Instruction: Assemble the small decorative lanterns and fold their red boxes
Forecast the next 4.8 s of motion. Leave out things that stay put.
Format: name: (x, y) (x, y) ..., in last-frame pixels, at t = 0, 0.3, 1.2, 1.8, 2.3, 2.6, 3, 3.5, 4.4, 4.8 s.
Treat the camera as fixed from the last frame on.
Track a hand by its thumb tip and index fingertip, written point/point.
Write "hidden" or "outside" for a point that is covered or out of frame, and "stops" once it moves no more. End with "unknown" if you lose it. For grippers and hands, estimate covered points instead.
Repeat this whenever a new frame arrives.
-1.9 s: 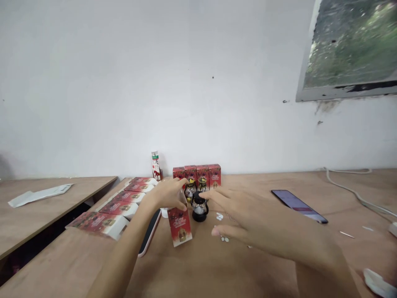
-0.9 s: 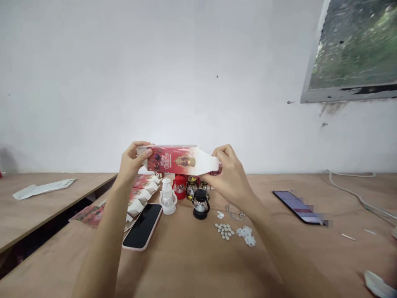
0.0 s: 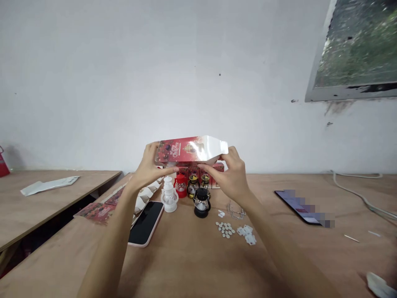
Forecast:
red lantern box: (187, 152) (188, 157) (142, 170) (89, 243) (99, 237) (98, 232) stops
small black lantern: (202, 203) (202, 203) (202, 203) (202, 203) (202, 203) (202, 204) (201, 207) (196, 208) stops
left hand: (178, 167)/(167, 147) (181, 173)/(176, 139) (136, 181)/(135, 163) (68, 263)/(89, 234) (88, 249)/(99, 217) (161, 263)/(164, 221) (213, 223)/(196, 198) (199, 219)/(194, 206) (194, 216)/(190, 205) (193, 217)/(191, 205)
right hand: (201, 161)/(209, 165) (194, 169)/(202, 170) (218, 170)/(219, 171) (232, 205)/(219, 181) (206, 193)/(204, 185) (204, 202)/(194, 185) (206, 200)/(197, 198) (196, 219)/(194, 211) (200, 225)/(196, 218) (204, 219)/(207, 221)

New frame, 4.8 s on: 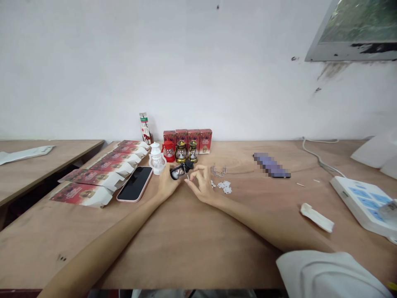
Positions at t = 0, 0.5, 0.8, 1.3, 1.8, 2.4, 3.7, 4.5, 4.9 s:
small black lantern: (181, 171) (187, 178) (187, 178) (185, 175) (177, 167) (183, 172) (181, 172) stops
left hand: (179, 178)/(176, 169) (191, 190)/(188, 172) (191, 188)/(187, 172) (190, 182)/(184, 167) (178, 173)/(178, 163) (183, 167)/(186, 170) (180, 168)/(182, 168) stops
right hand: (188, 178)/(191, 179) (204, 164)/(199, 161) (200, 167)/(196, 162) (204, 158)/(201, 164) (214, 156)/(215, 157) (185, 180)/(187, 180) (208, 169)/(206, 171) (189, 179)/(183, 177) (189, 177)/(184, 178)

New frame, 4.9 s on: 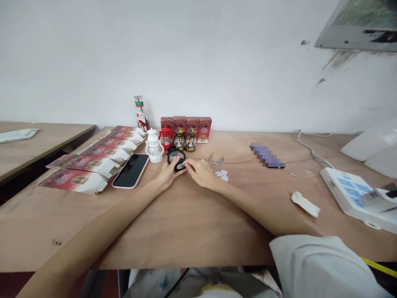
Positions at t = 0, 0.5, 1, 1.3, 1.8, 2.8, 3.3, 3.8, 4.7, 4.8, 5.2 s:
small black lantern: (177, 160) (176, 159) (176, 160) (176, 160) (177, 160) (179, 162) (179, 163) (181, 164) (201, 151) stops
left hand: (180, 156)/(180, 155) (180, 156)/(180, 155) (178, 155)/(180, 156) (176, 154)/(178, 155) (177, 154)/(179, 156) (183, 158)/(183, 160) (177, 158)/(182, 158) (178, 158)/(183, 160) (204, 154)/(200, 153) stops
right hand: (186, 165)/(181, 166) (182, 165)/(181, 166) (182, 163)/(182, 167) (202, 162)/(202, 165) (200, 163)/(200, 164) (182, 167)/(182, 168) (188, 166)/(187, 166) (207, 167)/(207, 169) (211, 167)/(210, 166) (211, 167)/(209, 165) (208, 170)/(209, 168)

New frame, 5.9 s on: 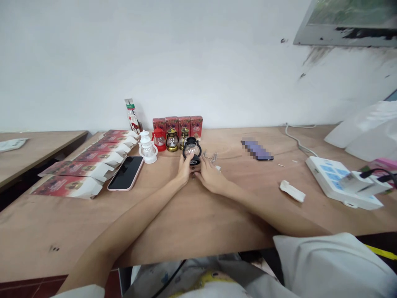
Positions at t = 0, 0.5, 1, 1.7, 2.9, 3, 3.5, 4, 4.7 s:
small black lantern: (192, 151) (187, 147) (171, 150) (164, 148) stops
red lantern box: (196, 127) (196, 127) (196, 127) (196, 127) (196, 127) (196, 127) (196, 129) (204, 131) (175, 163)
left hand: (195, 153)/(191, 153) (190, 154)/(185, 150) (173, 158)/(165, 149) (181, 181)/(175, 170) (191, 181)/(189, 167) (190, 181)/(189, 168) (189, 179)/(189, 168) (185, 169)/(183, 160) (158, 161)/(165, 160)
right hand: (197, 172)/(198, 160) (187, 181)/(195, 163) (189, 179)/(189, 169) (189, 176)/(189, 170) (199, 129)/(194, 113) (199, 130)/(194, 114) (196, 132)/(195, 122) (210, 132)/(216, 121) (200, 168)/(192, 166)

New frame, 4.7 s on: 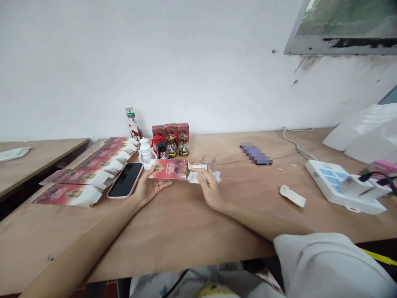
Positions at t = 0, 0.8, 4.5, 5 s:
red lantern box: (173, 170) (177, 176) (162, 163) (162, 164)
left hand: (157, 167)/(164, 166) (162, 179)/(164, 170) (140, 164)/(155, 170) (142, 164)/(157, 171)

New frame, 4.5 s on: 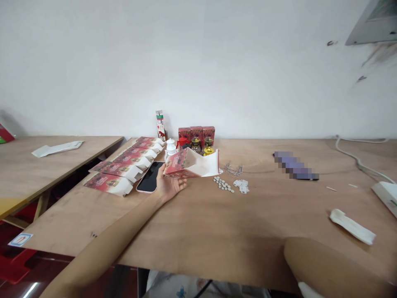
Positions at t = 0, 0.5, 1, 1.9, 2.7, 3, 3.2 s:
red lantern box: (188, 163) (188, 164) (191, 119) (212, 108) (205, 134) (199, 134) (195, 134)
left hand: (167, 162)/(180, 169) (168, 162)/(182, 170) (184, 129)/(175, 117) (199, 133)/(200, 104) (186, 128)/(191, 111) (184, 139)/(196, 116) (182, 137)/(196, 117)

